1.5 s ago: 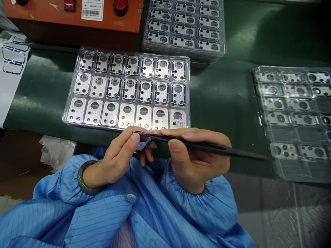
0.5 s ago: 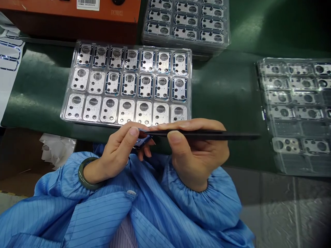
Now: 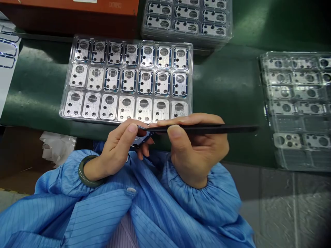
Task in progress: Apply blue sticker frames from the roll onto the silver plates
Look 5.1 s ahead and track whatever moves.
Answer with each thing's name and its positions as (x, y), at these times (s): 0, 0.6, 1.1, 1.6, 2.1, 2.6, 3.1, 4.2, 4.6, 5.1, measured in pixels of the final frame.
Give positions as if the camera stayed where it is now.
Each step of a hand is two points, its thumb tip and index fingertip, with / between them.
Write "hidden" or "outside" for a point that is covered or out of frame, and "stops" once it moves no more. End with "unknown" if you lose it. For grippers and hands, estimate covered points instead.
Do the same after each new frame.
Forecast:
black tweezers: (201, 130) (202, 130) (203, 131) (204, 133) (206, 134) (209, 148) (209, 179) (199, 159) stops
silver plate with blue sticker frame: (141, 136) (141, 136) (142, 136) (142, 136) (142, 137) (141, 135) (137, 135) (134, 135) stops
left hand: (134, 125)/(150, 129) (137, 124)/(149, 130) (137, 125)/(150, 130) (139, 124)/(149, 131) (138, 126)/(148, 131) (139, 123)/(147, 131) (135, 120)/(144, 130) (130, 119)/(140, 130) stops
right hand: (167, 127)/(183, 120) (168, 127)/(184, 121) (168, 126)/(183, 121) (167, 127)/(182, 121) (167, 127)/(183, 122) (160, 133)/(186, 127) (161, 149)/(187, 160) (159, 139)/(183, 138) (159, 141)/(188, 141) (158, 140)/(184, 139)

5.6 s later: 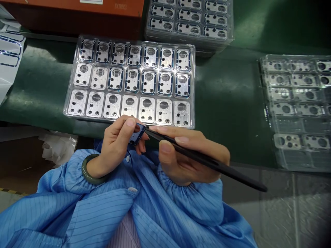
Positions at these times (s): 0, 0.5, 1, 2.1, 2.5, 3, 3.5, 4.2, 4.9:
black tweezers: (202, 158) (189, 132) (169, 128) (168, 128) (168, 127) (230, 143) (221, 151) (221, 154) (184, 176)
silver plate with blue sticker frame: (136, 134) (138, 134) (139, 134) (139, 136) (141, 136) (145, 136) (145, 135) stops
left hand: (134, 118)/(142, 129) (134, 118)/(144, 129) (132, 120)/(145, 128) (138, 128)/(147, 133) (135, 123)/(148, 131) (143, 127)/(153, 127) (144, 126)/(153, 128) (145, 125)/(153, 128) (147, 121)/(153, 129)
right hand: (159, 140)/(187, 134) (172, 128)/(165, 125) (146, 132)/(150, 130) (150, 130)/(151, 128) (157, 127)/(153, 127) (198, 139)/(208, 122) (173, 141)/(191, 128) (169, 140)/(196, 132) (152, 145)/(156, 158)

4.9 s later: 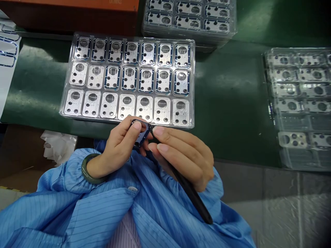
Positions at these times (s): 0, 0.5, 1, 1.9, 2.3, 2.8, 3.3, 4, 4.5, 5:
black tweezers: (180, 177) (220, 148) (202, 145) (193, 139) (194, 141) (188, 135) (192, 143) (187, 139) hidden hidden
right hand: (148, 145)/(151, 159) (172, 135)/(189, 123) (161, 133)/(175, 125) (158, 128)/(167, 126) (160, 129)/(169, 126) (155, 126)/(162, 124) (156, 130)/(168, 127) (154, 128)/(161, 124) unknown

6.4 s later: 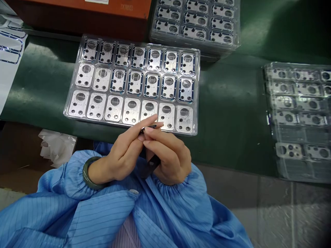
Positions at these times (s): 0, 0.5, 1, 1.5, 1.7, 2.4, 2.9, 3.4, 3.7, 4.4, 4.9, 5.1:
black tweezers: (152, 156) (168, 160) (190, 167) (208, 168) (203, 174) (205, 169) (205, 159) (207, 158) (206, 156) (207, 154) (205, 141) (205, 141)
left hand: (144, 136)/(159, 115) (144, 139)/(163, 114) (145, 135)/(158, 114) (145, 132)/(159, 117) (144, 132)/(160, 118) (144, 129)/(160, 118) (145, 127)/(159, 121) (144, 129)/(161, 122) (144, 129)/(160, 123) (145, 128)/(157, 127) (147, 128)/(158, 126) (148, 128)/(159, 126)

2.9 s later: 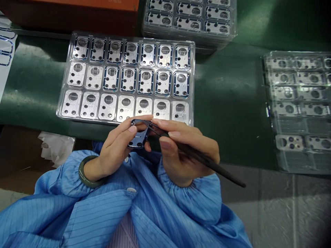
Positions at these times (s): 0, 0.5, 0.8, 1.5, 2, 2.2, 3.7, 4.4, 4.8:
black tweezers: (194, 154) (197, 153) (196, 151) (197, 149) (196, 136) (196, 135) (193, 144) (192, 145) (189, 150)
left hand: (137, 124)/(152, 117) (136, 126)/(154, 118) (136, 126)/(153, 119) (138, 126)/(151, 123) (139, 125)/(151, 123) (140, 125)/(152, 123) (138, 125)/(149, 127) (144, 125)/(149, 129) (142, 125)/(150, 127)
right hand: (157, 139)/(177, 134) (161, 139)/(176, 132) (163, 138)/(175, 133) (162, 136)/(179, 132) (170, 125)/(177, 123) (170, 125)/(178, 123) (162, 133)/(177, 129) (163, 135)/(178, 132) (157, 138)/(167, 135)

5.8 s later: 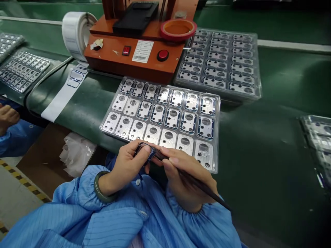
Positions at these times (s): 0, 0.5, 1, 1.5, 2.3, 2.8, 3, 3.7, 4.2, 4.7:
black tweezers: (189, 178) (187, 182) (199, 223) (217, 232) (213, 138) (203, 137) (204, 136) (204, 139) (207, 142) (204, 140)
silver plate with blue sticker frame: (146, 153) (143, 159) (140, 178) (141, 176) (158, 130) stops
left hand: (153, 147)/(156, 152) (151, 150)/(156, 156) (149, 172)/(156, 175) (149, 169)/(155, 172) (165, 125)/(167, 131) (165, 126)/(168, 132) (165, 127)/(167, 131) (165, 126)/(169, 129) (166, 126)/(169, 131) (164, 128)/(167, 130)
right hand: (161, 162)/(169, 160) (161, 164)/(173, 165) (168, 190)/(182, 204) (179, 194)/(199, 206) (186, 134)/(200, 126) (179, 134)/(190, 124) (180, 133)/(190, 124) (179, 133)/(191, 125) (178, 137)/(194, 128) (177, 135)/(191, 124)

